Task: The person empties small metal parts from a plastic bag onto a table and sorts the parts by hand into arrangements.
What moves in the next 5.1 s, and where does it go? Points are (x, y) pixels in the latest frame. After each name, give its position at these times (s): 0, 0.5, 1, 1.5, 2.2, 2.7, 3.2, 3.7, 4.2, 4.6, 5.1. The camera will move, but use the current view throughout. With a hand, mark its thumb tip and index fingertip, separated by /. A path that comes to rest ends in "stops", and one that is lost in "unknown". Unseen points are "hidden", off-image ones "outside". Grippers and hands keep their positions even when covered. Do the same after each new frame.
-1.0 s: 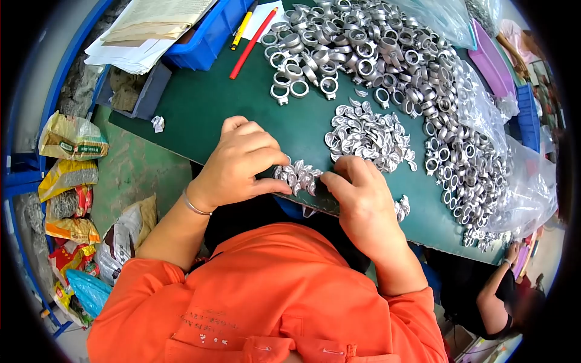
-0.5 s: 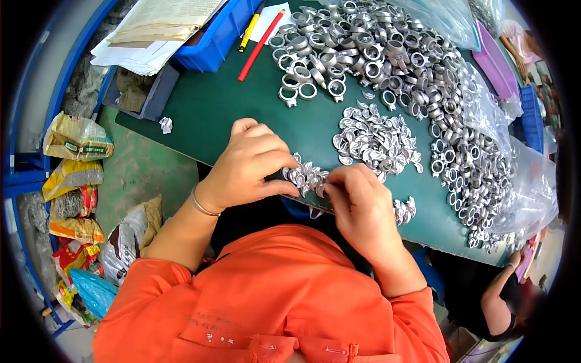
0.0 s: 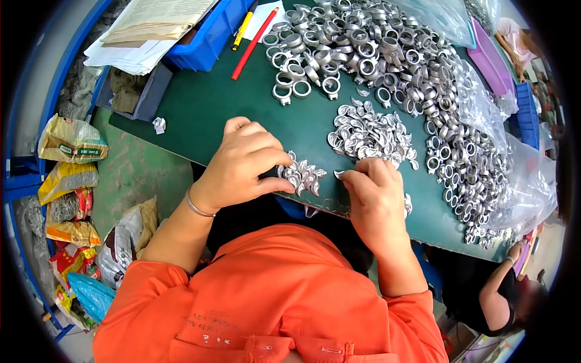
leaf-shaped metal piece: hidden (321, 173) (330, 175) (370, 182) hidden hidden hidden hidden hidden hidden hidden
left hand: (291, 190)/(285, 166) (287, 168)/(282, 164) (291, 196)/(284, 167) (289, 190)/(284, 167) (290, 195)/(282, 167) (290, 196)/(280, 165) (291, 196)/(279, 166) (293, 194)/(281, 166) (291, 193)/(276, 169) (292, 186)/(273, 168) (291, 184)/(273, 167)
right hand: (349, 183)/(346, 172) (343, 196)/(334, 187) (331, 180)/(334, 170) (374, 179)/(368, 168) (383, 190)/(390, 186) (384, 183)/(388, 177) (386, 184)/(390, 178) (386, 206)/(393, 203) (380, 179)/(394, 170) (392, 164)/(402, 160) (456, 128)/(461, 125)

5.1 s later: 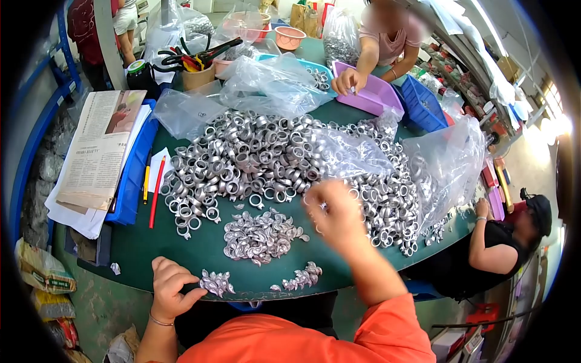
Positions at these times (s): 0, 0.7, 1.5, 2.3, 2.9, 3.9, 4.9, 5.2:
small silver metal part: (352, 90) (358, 98) (321, 182) (315, 186) (348, 81) hidden hidden hidden
left hand: (209, 290)/(194, 283) (202, 284)/(191, 281) (205, 286)/(192, 278) (206, 287)/(192, 279) (205, 287)/(193, 281) (193, 277)/(187, 276) stops
right hand: (310, 198)/(313, 194) (357, 102)/(360, 98) (326, 181)/(328, 176) (318, 190)/(321, 186) (351, 80)/(350, 76) (298, 252)/(295, 247) (299, 255)/(300, 247) (234, 284)/(229, 279)

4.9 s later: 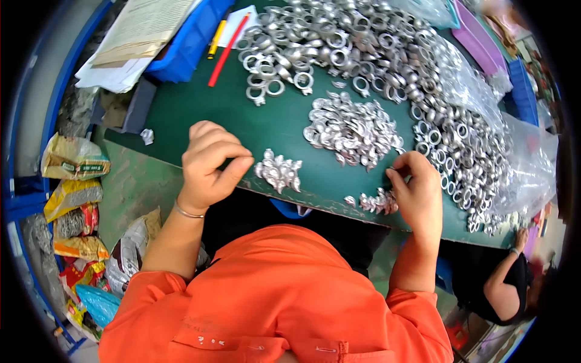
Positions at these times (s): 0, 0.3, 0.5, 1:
left hand: (250, 156)/(242, 153) (251, 155)/(242, 156) (254, 157)/(243, 157) (170, 151)/(153, 134)
right hand: (389, 172)/(395, 162) (306, 181)/(303, 171) (298, 151)/(295, 143) (150, 79)/(124, 40)

